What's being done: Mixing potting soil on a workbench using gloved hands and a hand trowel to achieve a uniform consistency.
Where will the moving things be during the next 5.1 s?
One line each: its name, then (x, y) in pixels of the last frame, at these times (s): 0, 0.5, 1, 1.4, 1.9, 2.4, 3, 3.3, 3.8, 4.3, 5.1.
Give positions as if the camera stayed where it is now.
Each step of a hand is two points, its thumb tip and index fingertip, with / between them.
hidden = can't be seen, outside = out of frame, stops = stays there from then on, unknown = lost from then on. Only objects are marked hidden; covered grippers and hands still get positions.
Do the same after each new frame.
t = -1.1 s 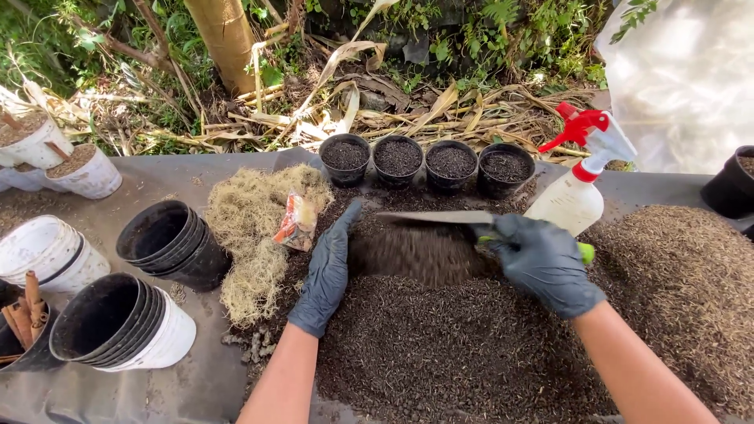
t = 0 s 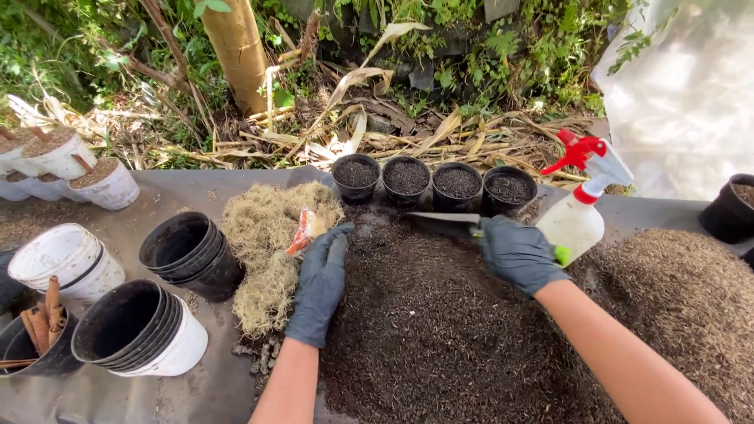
metal hand trowel with green handle: (477, 224) (506, 245) (548, 319) (546, 326) (510, 362) (520, 361) (531, 352) (581, 290) (581, 290) (553, 289) (506, 268)
pile of dark potting soil: (430, 324) (441, 336) (450, 336) (450, 338) (449, 324) (446, 336) (448, 338) (452, 333) (457, 328) (460, 330) (450, 335)
left hand: (339, 239)/(350, 229) (375, 246)/(378, 227) (421, 301)/(416, 259) (390, 283)/(398, 240) (372, 249)/(385, 237) (369, 252)/(381, 242) (380, 259)/(378, 238) (408, 290)/(389, 244) (395, 293)/(387, 251) (391, 276)/(387, 247) (388, 251)/(396, 228)
right hand: (477, 241)/(487, 235) (511, 269)/(505, 258) (562, 345)/(554, 318) (555, 343)/(569, 332) (514, 375)/(513, 343) (527, 391)/(538, 369) (537, 362)/(554, 353) (577, 312)/(598, 308) (577, 307)/(585, 306) (554, 309)/(555, 296) (528, 285)/(514, 258)

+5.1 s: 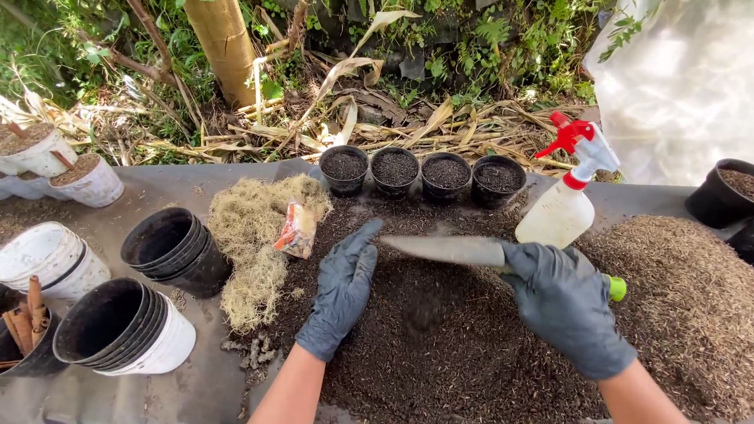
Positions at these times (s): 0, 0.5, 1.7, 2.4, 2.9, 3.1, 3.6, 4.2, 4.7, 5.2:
metal hand trowel with green handle: (497, 256) (573, 292) hidden (549, 411) (559, 314) (636, 333) (595, 337) (521, 244) (493, 246) (504, 297)
left hand: (377, 242)/(385, 218) (367, 310)/(396, 283) (352, 239)/(381, 227) (354, 246)/(381, 239) (351, 257)/(365, 233) (364, 324)/(328, 269) (383, 323)/(319, 271) (374, 239)/(367, 220) (367, 222)/(376, 217) (402, 291)/(399, 243)
right hand: (519, 272)/(505, 245) (603, 308)/(570, 282) unknown

